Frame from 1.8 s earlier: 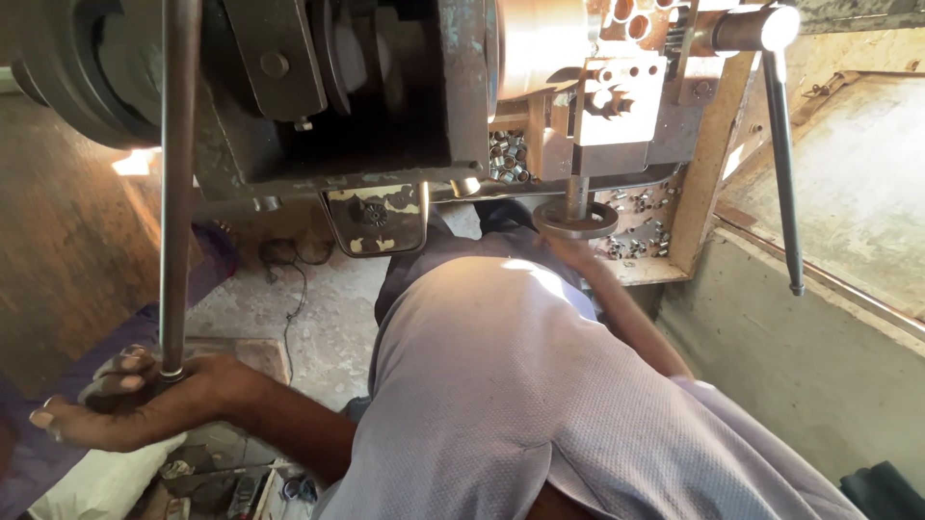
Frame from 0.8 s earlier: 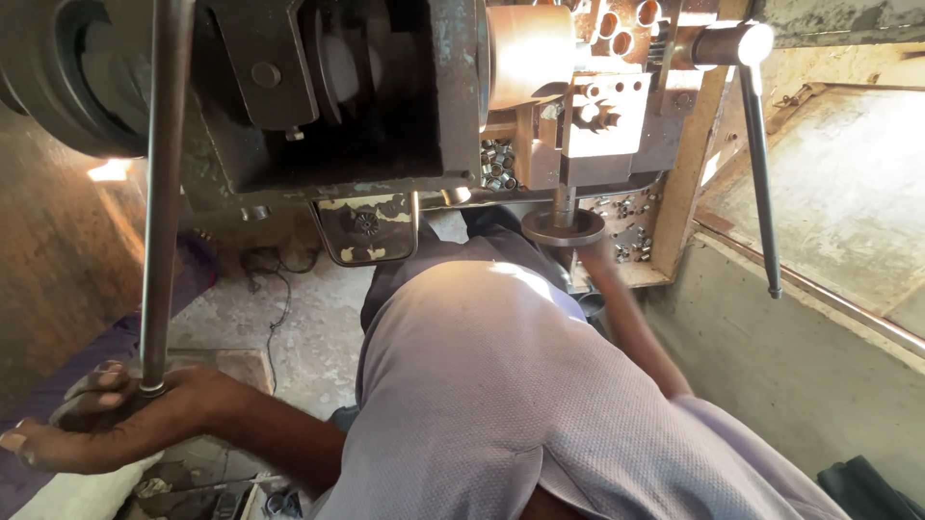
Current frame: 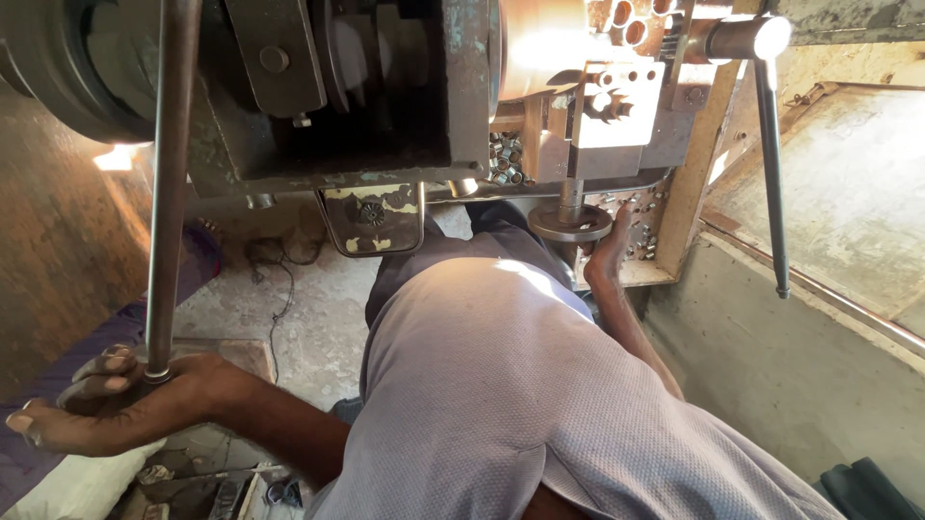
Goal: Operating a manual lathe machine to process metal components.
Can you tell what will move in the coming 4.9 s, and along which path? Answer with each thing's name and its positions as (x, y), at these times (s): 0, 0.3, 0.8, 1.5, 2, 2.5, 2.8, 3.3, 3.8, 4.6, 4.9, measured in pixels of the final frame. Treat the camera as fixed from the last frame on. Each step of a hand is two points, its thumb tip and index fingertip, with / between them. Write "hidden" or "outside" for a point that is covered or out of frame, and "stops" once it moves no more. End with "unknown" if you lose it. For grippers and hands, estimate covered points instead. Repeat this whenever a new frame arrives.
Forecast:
long steel lever: (169, 188) (173, 188) (178, 187) (169, 174) (178, 173) (180, 175) (176, 180) (212, 183) (163, 170) (153, 166) (162, 169)
left hand: (139, 356)/(41, 417) (138, 355)/(43, 418) (102, 364)/(12, 429) (124, 355)/(30, 410) (138, 347)/(39, 414) (140, 350)/(44, 414) (117, 359)/(30, 417) (198, 368)/(119, 434) (117, 368)/(23, 430) (95, 365)/(17, 424) (110, 363)/(20, 426)
right hand: (630, 207)/(587, 209) (596, 216)/(564, 220) (539, 239)/(534, 254) (559, 227)/(556, 225) (631, 208)/(591, 215) (612, 214)/(575, 219) (562, 226)/(557, 226) (549, 239)/(544, 225) (569, 235)/(561, 230) (623, 209)/(580, 213) (590, 222)/(563, 226)

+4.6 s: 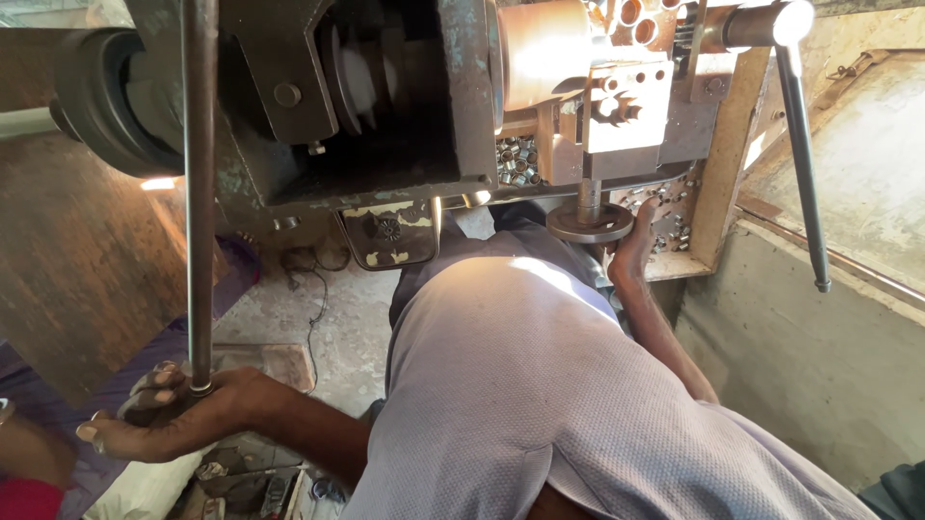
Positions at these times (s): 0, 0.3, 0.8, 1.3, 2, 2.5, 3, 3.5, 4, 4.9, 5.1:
left hand: (160, 375)/(99, 428) (171, 373)/(101, 430) (177, 371)/(113, 435) (148, 380)/(89, 431) (160, 380)/(97, 432) (152, 412)/(93, 429) (149, 402)/(91, 430) (191, 376)/(124, 436) (165, 378)/(107, 434) stops
right hand: (654, 204)/(608, 210) (618, 219)/(591, 224) (583, 241)/(575, 247) (556, 246)/(559, 237) (641, 217)/(599, 221) (650, 207)/(605, 212) (583, 228)/(579, 234) (564, 234)/(560, 225) (557, 240)/(558, 238) (649, 209)/(603, 212) (570, 228)/(561, 243)

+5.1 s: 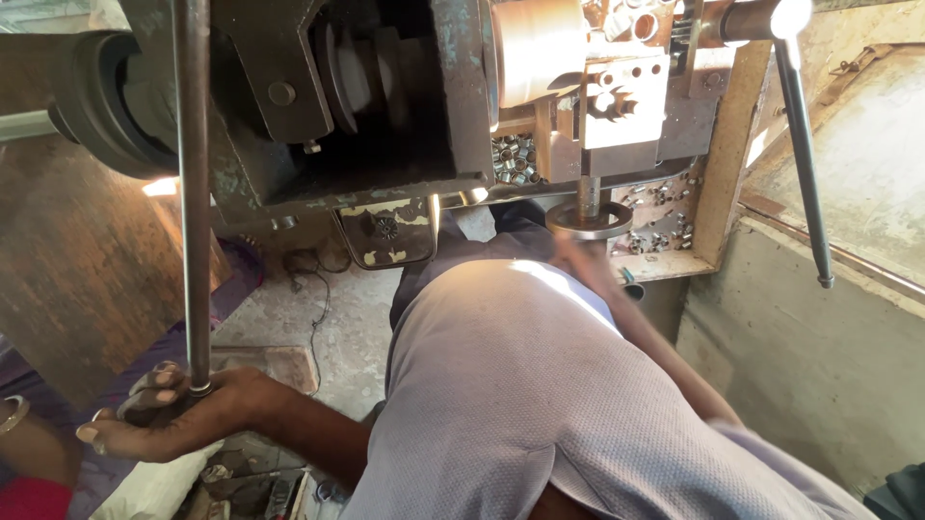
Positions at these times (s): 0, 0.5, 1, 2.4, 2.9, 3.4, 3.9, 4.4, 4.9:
long steel lever: (195, 194) (197, 194) (195, 194) (196, 197) (215, 201) (188, 195) (191, 197) (195, 202) (199, 205)
left hand: (154, 376)/(97, 430) (180, 371)/(108, 436) (160, 376)/(98, 440) (150, 386)/(85, 444) (187, 379)/(117, 439) (144, 383)/(96, 438) (154, 390)/(96, 437) (163, 389)/(99, 442) (152, 406)/(84, 447)
right hand: (570, 222)/(561, 238) (557, 234)/(554, 245) (577, 244)/(574, 243) (555, 227)/(559, 229) (560, 233)/(565, 228) (587, 229)/(586, 211) (648, 207)/(603, 216) (647, 208)/(603, 211) (591, 241)/(581, 248)

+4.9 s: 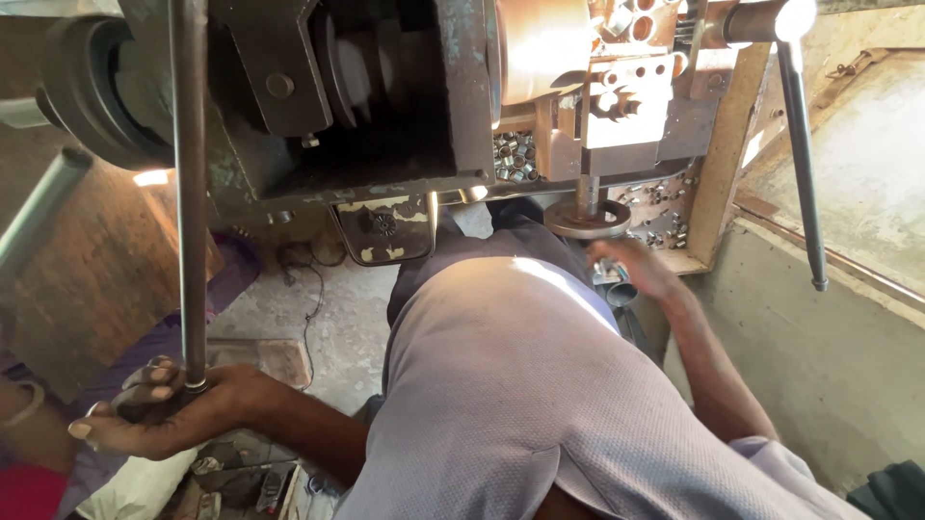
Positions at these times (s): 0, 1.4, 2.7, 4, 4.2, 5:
long steel lever: (191, 192) (186, 187) (185, 187) (229, 198) (224, 200) (190, 200)
left hand: (142, 398)/(70, 441) (155, 379)/(85, 442) (137, 390)/(71, 434) (212, 375)/(154, 434) (217, 380)/(156, 436) (170, 383)/(102, 454)
right hand: (590, 236)/(580, 243) (539, 241)/(540, 250) (653, 201)/(606, 204) (575, 204)/(567, 207) (567, 231)/(566, 219) (539, 236)/(543, 240)

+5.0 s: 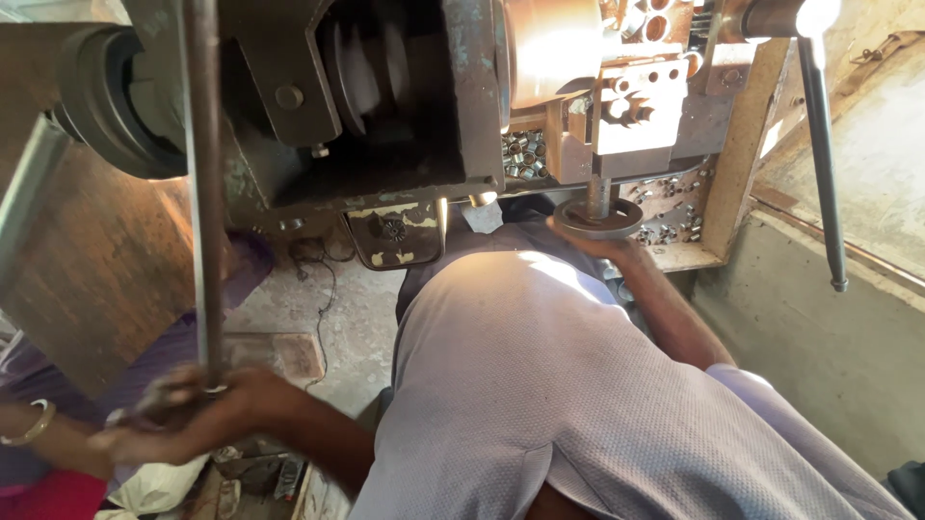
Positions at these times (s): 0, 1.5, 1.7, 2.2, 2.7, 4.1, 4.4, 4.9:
long steel lever: (207, 195) (208, 193) (205, 195) (203, 194) (240, 197) (201, 189) stops
left hand: (190, 375)/(126, 443) (167, 376)/(111, 428) (172, 396)/(118, 431) (178, 376)/(120, 434) (244, 370)/(170, 439) (165, 385)/(107, 439) (164, 392)/(108, 432) (168, 385)/(113, 430)
right hand: (552, 230)/(556, 233) (670, 202)/(621, 207) (666, 205)/(618, 207) (612, 232)/(601, 237) (576, 233)/(568, 219) (587, 238)/(574, 234) (671, 209)/(628, 219) (668, 203)/(620, 207)

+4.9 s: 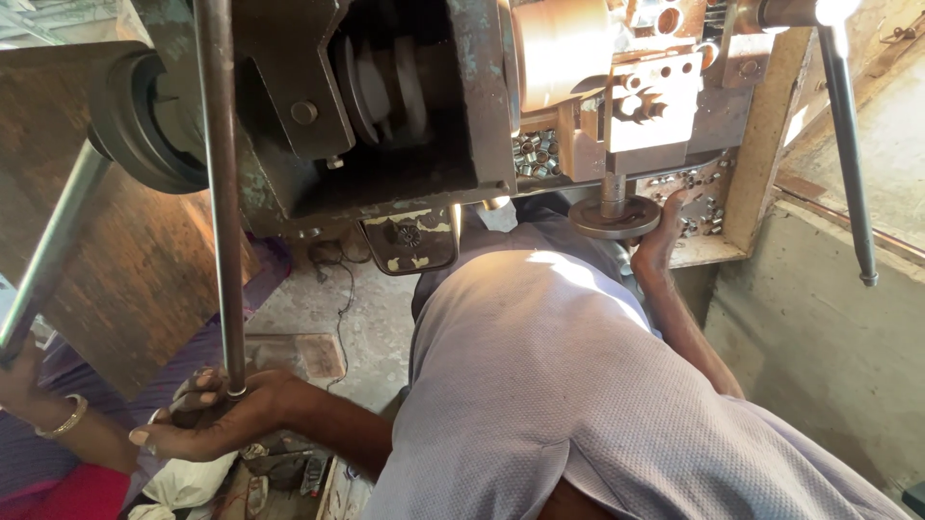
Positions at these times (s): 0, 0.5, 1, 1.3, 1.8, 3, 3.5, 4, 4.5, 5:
long steel lever: (224, 196) (219, 198) (231, 203) (228, 202) (214, 197) (234, 207) (260, 221) (250, 214) stops
left hand: (191, 385)/(140, 429) (199, 377)/(134, 428) (211, 390)/(151, 437) (211, 377)/(147, 433) (181, 380)/(124, 436) (213, 369)/(150, 424) (241, 374)/(181, 429) (230, 367)/(158, 422) stops
right hand: (684, 198)/(634, 203) (571, 225)/(572, 234) (577, 231)/(578, 231) (578, 216)/(568, 209) (578, 229)/(581, 223) (581, 217)/(576, 224) (597, 228)/(594, 223) (629, 230)/(626, 226) (676, 203)/(637, 208) (695, 195)/(643, 199)

